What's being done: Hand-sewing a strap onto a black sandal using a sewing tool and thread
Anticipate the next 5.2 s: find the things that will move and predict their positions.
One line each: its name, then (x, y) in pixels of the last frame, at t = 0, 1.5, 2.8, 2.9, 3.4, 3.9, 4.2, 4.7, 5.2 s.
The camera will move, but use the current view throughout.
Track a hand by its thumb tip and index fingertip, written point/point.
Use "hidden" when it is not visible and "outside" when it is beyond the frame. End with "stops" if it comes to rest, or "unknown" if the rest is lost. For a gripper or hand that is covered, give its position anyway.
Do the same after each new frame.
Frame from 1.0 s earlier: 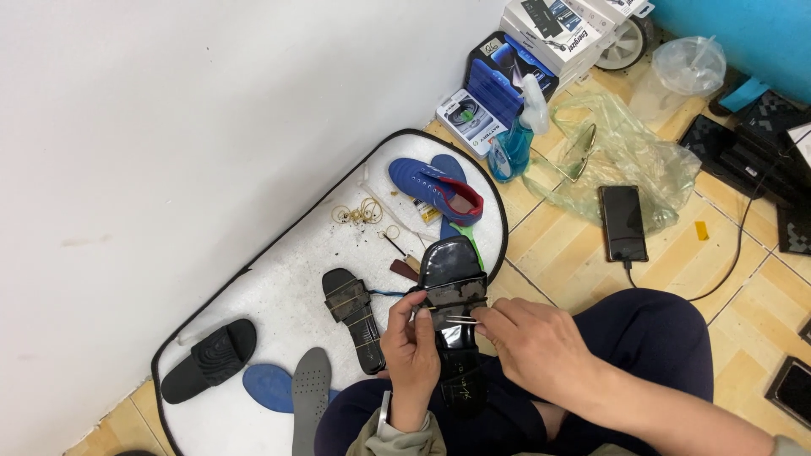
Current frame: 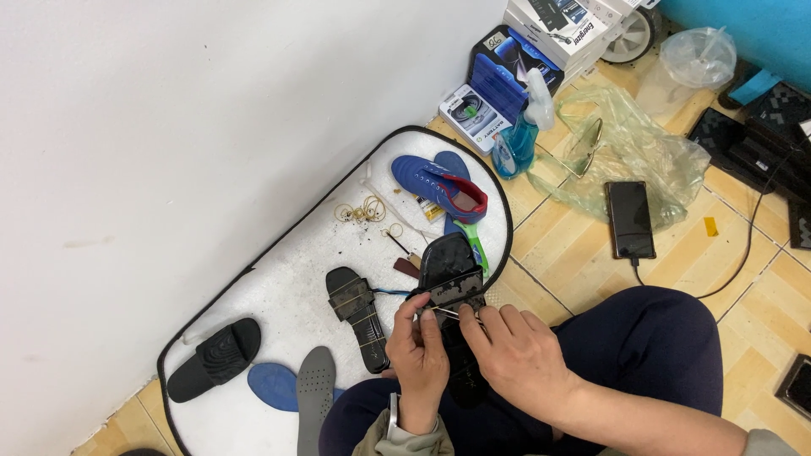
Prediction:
glossy black sandal: (457, 319) (464, 321) (463, 324) stops
left hand: (426, 313)/(430, 297) (434, 318)/(436, 299) (438, 314)/(448, 315) stops
right hand: (481, 318)/(465, 306) (469, 317)/(468, 301) (463, 311)/(460, 309) (465, 312)/(463, 311) (463, 313)/(462, 297) (497, 310)/(464, 286) (492, 311)/(463, 288) (489, 315)/(463, 289) (480, 315)/(455, 295)

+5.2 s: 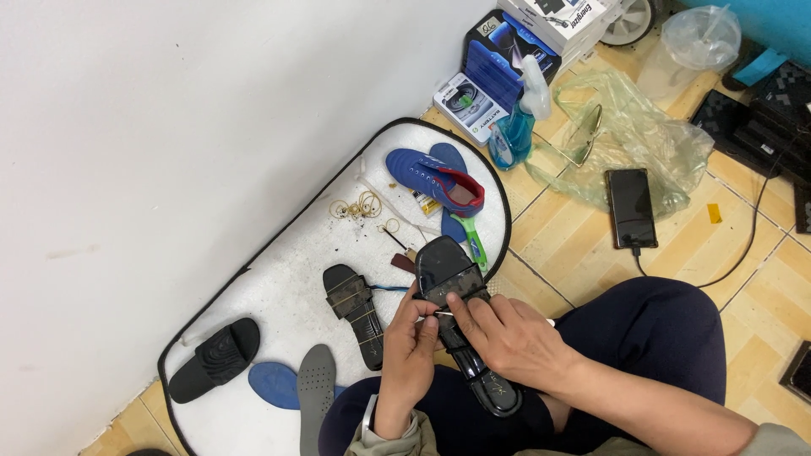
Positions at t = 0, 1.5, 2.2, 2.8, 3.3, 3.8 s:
glossy black sandal: (465, 327) (460, 321) (467, 328) (456, 324) (444, 313) (452, 319)
left hand: (433, 316)/(441, 318) (426, 316)/(418, 299) (432, 318)/(427, 297) (425, 316)/(417, 304) (422, 316)/(411, 300) (420, 315)/(412, 308)
right hand: (477, 314)/(451, 295) (487, 312)/(461, 294) (482, 316)/(464, 305) (490, 319)/(464, 299) (466, 322)/(454, 294) (488, 317)/(469, 323)

